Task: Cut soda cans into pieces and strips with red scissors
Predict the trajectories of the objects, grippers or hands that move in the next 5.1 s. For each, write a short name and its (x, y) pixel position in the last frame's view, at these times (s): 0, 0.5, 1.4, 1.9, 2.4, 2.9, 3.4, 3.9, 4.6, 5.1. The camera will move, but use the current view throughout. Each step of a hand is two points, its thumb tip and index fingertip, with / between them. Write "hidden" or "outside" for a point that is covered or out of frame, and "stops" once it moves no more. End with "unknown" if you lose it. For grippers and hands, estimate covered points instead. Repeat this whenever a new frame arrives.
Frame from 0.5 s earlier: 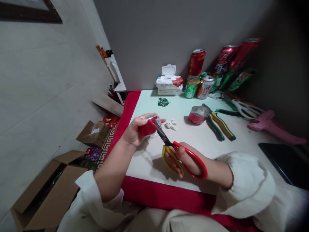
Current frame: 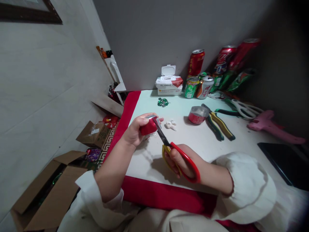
red and yellow handled scissors: (173, 151) (173, 151) (172, 151) (172, 151) (174, 151) (173, 159) (184, 174) (208, 160) (218, 157) (226, 164)
red soda can bottom half: (149, 126) (150, 126) (149, 127) (148, 128) (146, 127) (144, 128) (147, 132) (137, 119) (148, 125) (157, 127)
left hand: (149, 120)/(157, 118) (150, 119)/(156, 118) (149, 123)/(158, 119) (149, 123)/(156, 119) (147, 124)/(154, 119) (146, 127)/(152, 120) (152, 135)/(156, 123) (131, 111)/(136, 108) (144, 118)/(149, 114) (153, 123)/(158, 118)
right hand: (170, 150)/(175, 169) (167, 148)/(176, 164) (170, 150)/(176, 170) (168, 152)/(179, 167) (166, 153)/(182, 166) (164, 161)/(184, 174) (186, 167)/(192, 187) (204, 160)/(216, 164) (206, 155)/(207, 145) (145, 136)/(156, 114)

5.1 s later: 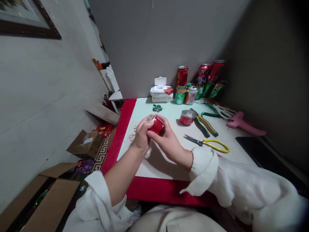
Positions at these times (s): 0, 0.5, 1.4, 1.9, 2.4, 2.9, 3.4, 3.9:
red soda can bottom half: (156, 125) (161, 120) (159, 124) (159, 124) (159, 123) (162, 119) (162, 119) (157, 121)
left hand: (152, 121)/(155, 118) (162, 124)/(159, 112) (161, 121)/(162, 119) (158, 119)/(161, 122) (154, 117)/(159, 117) (156, 119)/(157, 116) (152, 115)/(153, 124) (159, 122)/(160, 118)
right hand: (147, 132)/(154, 115) (157, 130)/(158, 113) (156, 134)/(154, 113) (157, 133)/(156, 117) (156, 131)/(157, 115) (156, 129)/(162, 112) (156, 129)/(164, 112) (156, 130)/(163, 115)

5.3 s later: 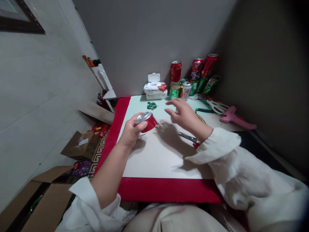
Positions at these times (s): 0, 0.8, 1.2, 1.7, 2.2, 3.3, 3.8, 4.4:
red soda can bottom half: (146, 122) (150, 120) (158, 122) (190, 115) (179, 152) (180, 131) (173, 135) (177, 128)
red soda can top half: (178, 113) (165, 141) (165, 141) (165, 141) (165, 138) (159, 128) (165, 143) (165, 142)
left hand: (148, 122)/(148, 115) (148, 117)/(151, 116) (154, 126)/(160, 117) (166, 155)/(161, 123) (164, 157)/(166, 131) (158, 146)/(162, 127) (161, 163)/(169, 146) (161, 163)/(170, 132)
right hand: (166, 113)/(166, 110) (163, 139)/(166, 123) (153, 132)/(164, 116) (187, 118)/(191, 102) (185, 162)/(171, 146) (185, 128)/(177, 126) (177, 127)/(168, 129) (176, 134)/(176, 121)

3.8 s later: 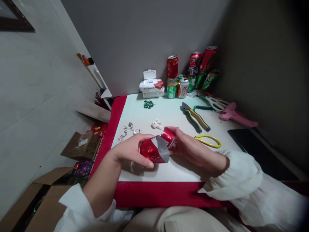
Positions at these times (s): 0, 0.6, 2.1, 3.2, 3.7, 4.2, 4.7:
red soda can bottom half: (168, 137) (172, 128) (171, 143) (172, 142) (170, 143) (174, 133) (171, 136)
red soda can top half: (154, 150) (154, 148) (153, 143) (153, 143) (153, 143) (155, 146) (153, 156)
left hand: (154, 168)/(163, 149) (154, 169)/(164, 133) (158, 159)/(163, 134) (159, 158)/(162, 134) (159, 157)/(161, 132) (156, 163)/(162, 135) (147, 174)/(166, 135)
right hand: (172, 128)/(164, 130) (171, 136)/(171, 122) (173, 145)/(167, 135) (173, 144)/(166, 132) (171, 144)/(163, 134) (175, 137)/(170, 126) (171, 141)/(165, 129)

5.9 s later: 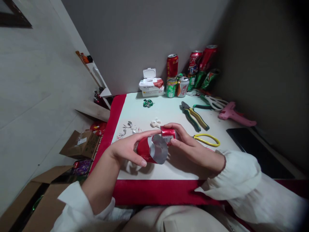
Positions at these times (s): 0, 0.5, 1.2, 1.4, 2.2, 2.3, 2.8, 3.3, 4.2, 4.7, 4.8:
red soda can bottom half: (168, 135) (170, 133) (175, 128) (175, 128) (171, 139) (171, 139) (172, 137) (170, 138) (170, 146) (167, 157) (166, 155)
red soda can top half: (152, 149) (151, 147) (151, 140) (151, 140) (156, 139) (156, 139) (157, 137) (157, 137) (158, 142) (157, 148) (156, 146)
left hand: (145, 169)/(162, 132) (146, 167)/(162, 133) (151, 157)/(159, 129) (153, 156)/(159, 131) (159, 153)/(160, 132) (160, 151)/(160, 132) (163, 145)/(162, 128) (161, 139)/(161, 128) (158, 137)/(155, 121) (146, 125)/(159, 125) (144, 125)/(159, 125)
right hand: (171, 139)/(164, 128) (172, 139)/(169, 130) (177, 134)/(175, 127) (180, 135)/(178, 128) (173, 145)/(169, 138) (172, 144)/(168, 138) (172, 144)/(169, 136) (170, 146)/(170, 137) (172, 151)/(161, 129) (166, 165)/(153, 142) (166, 161)/(153, 146)

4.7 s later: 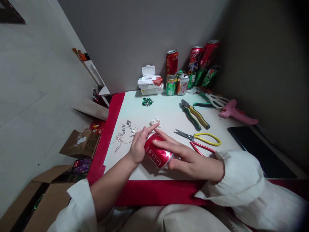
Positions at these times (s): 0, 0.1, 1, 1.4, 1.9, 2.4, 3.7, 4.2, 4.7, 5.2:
red soda can bottom half: (167, 158) (165, 156) (163, 156) (165, 156) (163, 157) (165, 144) (166, 149) (164, 148) (164, 151) (163, 151)
red soda can top half: (156, 149) (155, 147) (153, 147) (154, 148) (153, 148) (154, 140) (156, 144) stops
left hand: (145, 125)/(159, 124) (143, 125)/(158, 124) (140, 124)/(151, 119) (138, 122)/(148, 119) (139, 122)/(159, 128) (156, 134)/(137, 113) (156, 133)/(156, 134) (148, 127)/(154, 134) (144, 128)/(156, 134) (145, 129)/(157, 134)
right hand: (166, 167)/(152, 143) (166, 163)/(152, 147) (164, 161)/(154, 154) (162, 167)/(153, 155) (159, 166)/(150, 154) (166, 147)/(160, 131) (164, 154)/(162, 139) (165, 152)/(155, 131) (164, 151)/(153, 136) (163, 152)/(152, 142)

